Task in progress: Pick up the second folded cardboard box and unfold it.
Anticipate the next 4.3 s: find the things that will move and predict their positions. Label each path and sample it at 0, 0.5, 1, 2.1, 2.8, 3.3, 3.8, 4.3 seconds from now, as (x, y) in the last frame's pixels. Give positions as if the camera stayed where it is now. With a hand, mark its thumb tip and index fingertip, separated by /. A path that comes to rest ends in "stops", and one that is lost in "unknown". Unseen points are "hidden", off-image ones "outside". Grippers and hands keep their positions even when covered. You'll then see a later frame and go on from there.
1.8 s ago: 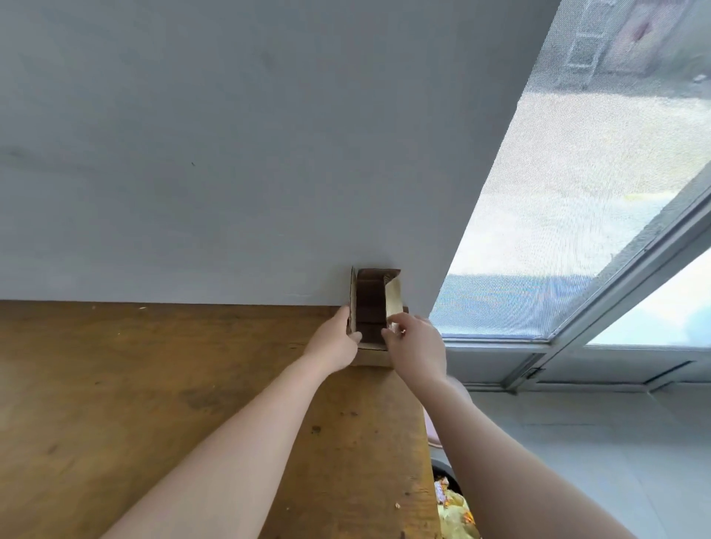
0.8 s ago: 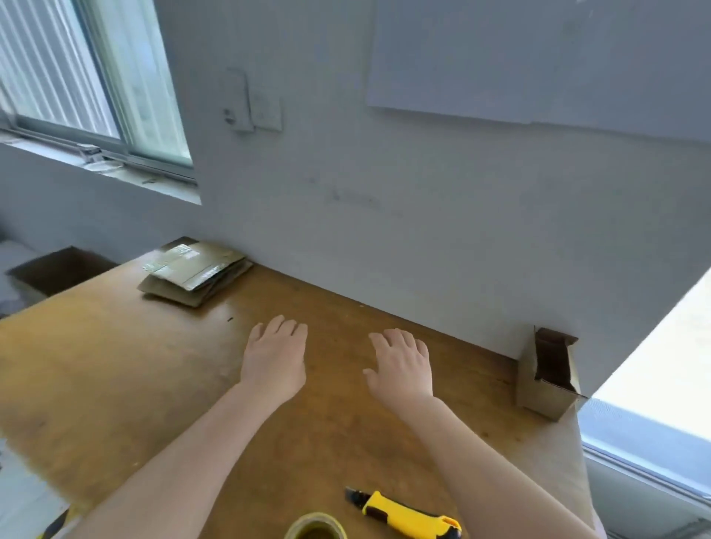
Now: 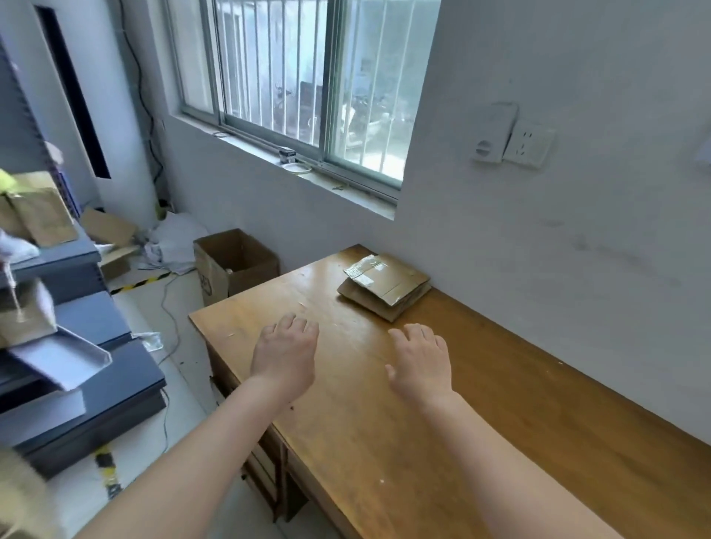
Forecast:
foldable cardboard box with tape remnants: (387, 278) (387, 278) (387, 278) (393, 258) (439, 310) (484, 397) outside outside
left hand: (308, 347)/(316, 324) (310, 287)/(316, 277) (342, 277)/(346, 271) (360, 259)/(361, 260) (390, 317)/(394, 316) (416, 395)/(421, 396) (471, 533)/(478, 536) outside
right hand: (388, 359)/(390, 332) (370, 305)/(376, 289) (377, 297)/(389, 291) (415, 277)/(409, 280) (484, 345)/(475, 349) (553, 466)/(537, 466) outside outside

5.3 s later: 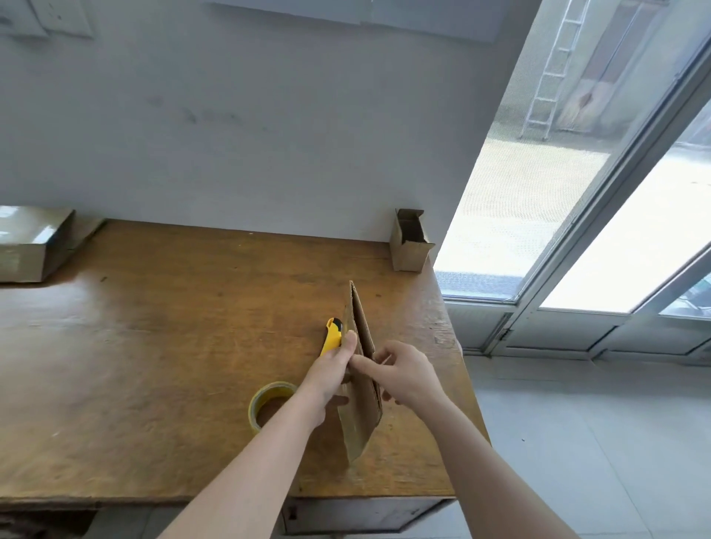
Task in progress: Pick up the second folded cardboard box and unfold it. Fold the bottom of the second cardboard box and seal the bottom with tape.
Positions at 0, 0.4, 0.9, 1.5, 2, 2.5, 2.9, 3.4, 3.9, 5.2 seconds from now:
foldable cardboard box with tape remnants: (360, 376) (363, 378) (360, 372) (353, 386) (357, 388) (359, 402) (360, 419) (354, 419) (352, 419) (347, 415)
yellowish tape roll: (274, 408) (274, 408) (274, 408) (274, 408) (274, 408) (274, 408) (274, 408) (274, 408) (274, 408) (278, 349)
left hand: (353, 330)/(359, 351) (357, 350)/(347, 339) (318, 342)/(319, 339) (335, 327)/(339, 336) (336, 324)/(335, 320) (343, 375)/(334, 343) (335, 390)/(314, 376) (330, 383)/(318, 377) (329, 393)/(327, 392) (275, 374)/(275, 370)
right hand: (353, 354)/(374, 369) (368, 351)/(372, 332) (390, 376)/(388, 347) (387, 347)/(382, 329) (378, 355)/(370, 352) (399, 364)/(396, 363) (392, 379)/(390, 372) (384, 389)/(364, 356) (367, 374)/(351, 360) (336, 393)/(337, 383)

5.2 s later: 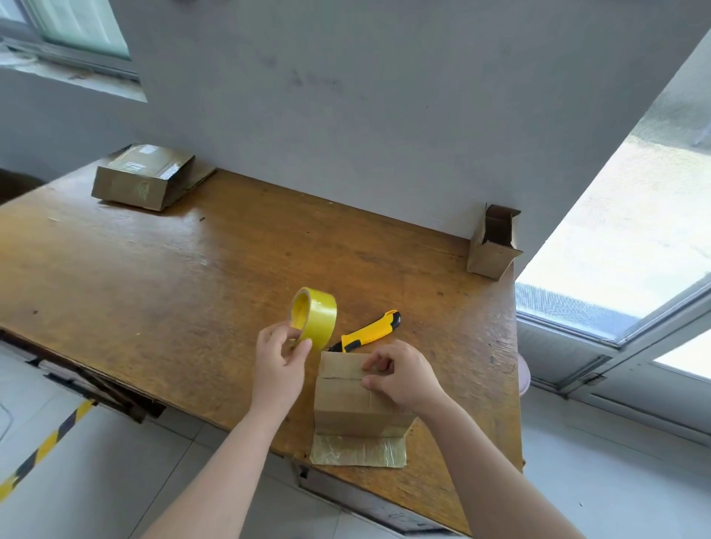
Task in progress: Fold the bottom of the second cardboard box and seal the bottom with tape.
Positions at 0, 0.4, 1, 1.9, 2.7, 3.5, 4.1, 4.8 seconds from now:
foldable cardboard box with tape remnants: (361, 405) (366, 416) stops
yellowish tape roll: (313, 318) (370, 344) (377, 407) (345, 425) (365, 422) (380, 403) (399, 432) (392, 419)
left hand: (306, 340)/(306, 337) (349, 360)/(349, 351) (349, 374)/(339, 371) (331, 347)/(337, 357) (334, 341)/(330, 335) (318, 359)/(323, 369) (309, 362)/(317, 365) (297, 376)/(302, 380)
right hand: (360, 379)/(363, 369) (356, 380)/(359, 351) (374, 331)/(379, 355) (357, 335)/(362, 354) (365, 334)/(363, 357) (348, 338)/(367, 356) (365, 340)/(389, 357) (359, 362)/(380, 364)

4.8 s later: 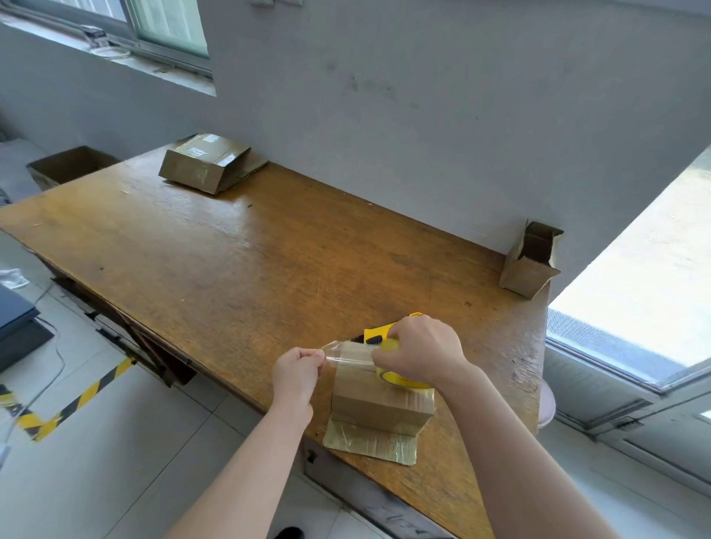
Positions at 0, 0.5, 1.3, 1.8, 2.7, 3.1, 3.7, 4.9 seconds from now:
foldable cardboard box with tape remnants: (378, 405) (378, 405) (381, 405) (378, 405) (385, 398) (384, 398) (388, 397) (338, 341)
yellowish tape roll: (407, 363) (396, 365) (398, 365) (397, 366) (469, 386) (470, 393) (464, 400) (389, 408)
left hand: (318, 357)/(323, 361) (324, 374)/(328, 375) (335, 355)/(328, 339) (344, 343)/(350, 332) (339, 345)/(346, 336) (339, 346)/(344, 336) (356, 348)/(347, 334) (351, 324)/(323, 293)
right hand: (379, 351)/(399, 357) (372, 351)/(390, 349) (373, 354)/(389, 349) (362, 343)/(392, 350) (428, 354)/(469, 366) (430, 359)/(476, 373) (427, 366)/(460, 383) (371, 364)/(380, 392)

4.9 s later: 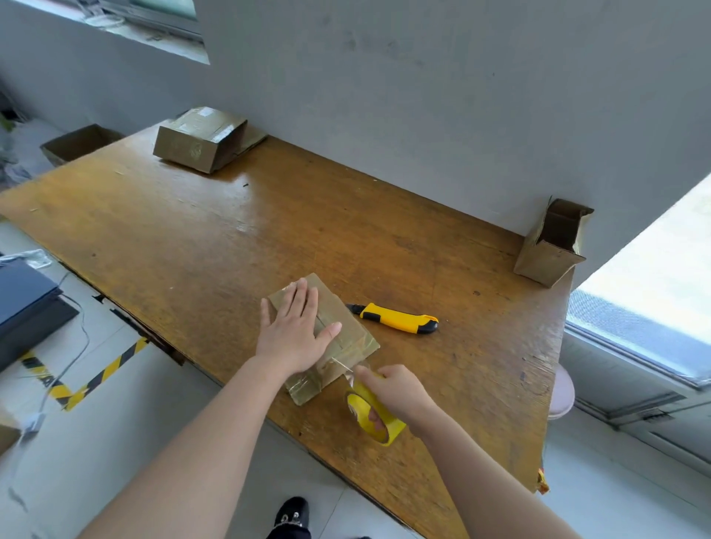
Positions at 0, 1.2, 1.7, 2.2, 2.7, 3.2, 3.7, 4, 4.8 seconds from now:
foldable cardboard box with tape remnants: (323, 338) (320, 323) stops
yellowish tape roll: (375, 412) (363, 397) (374, 414) (367, 402) (365, 397) (362, 400) (363, 401) (360, 407) (355, 415)
yellow and black utility knife: (394, 319) (394, 319) (394, 319) (394, 319) (394, 319) (386, 330) (381, 326) (389, 346) (401, 340)
left hand: (338, 319)/(310, 283) (344, 348)/(322, 293) (342, 349)/(322, 293) (317, 370)/(307, 329) (339, 367)/(347, 371) (343, 374)/(348, 369) (348, 368)/(346, 368) (348, 371)/(345, 370) (347, 374)/(348, 374)
right hand: (357, 364)/(366, 394) (337, 374)/(349, 394) (339, 372)/(362, 395) (338, 372)/(346, 371) (367, 341)/(374, 365) (398, 351)/(393, 322) (361, 329)/(387, 333) (351, 353)/(386, 346) (363, 357)/(393, 352)

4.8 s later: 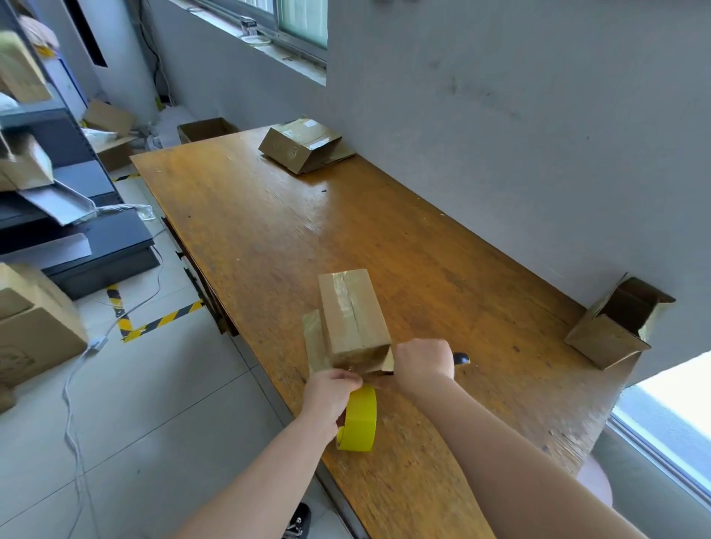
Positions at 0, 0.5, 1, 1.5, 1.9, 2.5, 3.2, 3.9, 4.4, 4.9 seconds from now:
foldable cardboard box with tape remnants: (351, 322) (351, 322) (348, 320) (355, 313) (356, 313) (354, 314) (355, 311) (355, 303) (374, 313) (373, 312)
yellowish tape roll: (358, 419) (350, 414) (347, 420) (345, 409) (334, 389) (335, 401) stops
yellow and black utility knife: (422, 362) (428, 378) stops
left hand: (362, 380)/(363, 379) (359, 377)/(358, 379) (358, 384)/(357, 382) (356, 385)/(357, 392) (352, 390)/(357, 394) (348, 430)/(381, 376) (356, 343)/(352, 303) (368, 323)/(347, 289) (337, 315)/(342, 315) (334, 318)/(334, 294)
right hand: (382, 370)/(412, 374) (387, 370)/(416, 345) (345, 359)/(356, 314) (355, 343)/(366, 301) (362, 342)/(369, 299) (362, 344)/(368, 298) (364, 346)/(370, 307) (372, 344)/(379, 307) (358, 334)/(346, 313) (389, 307)/(408, 297)

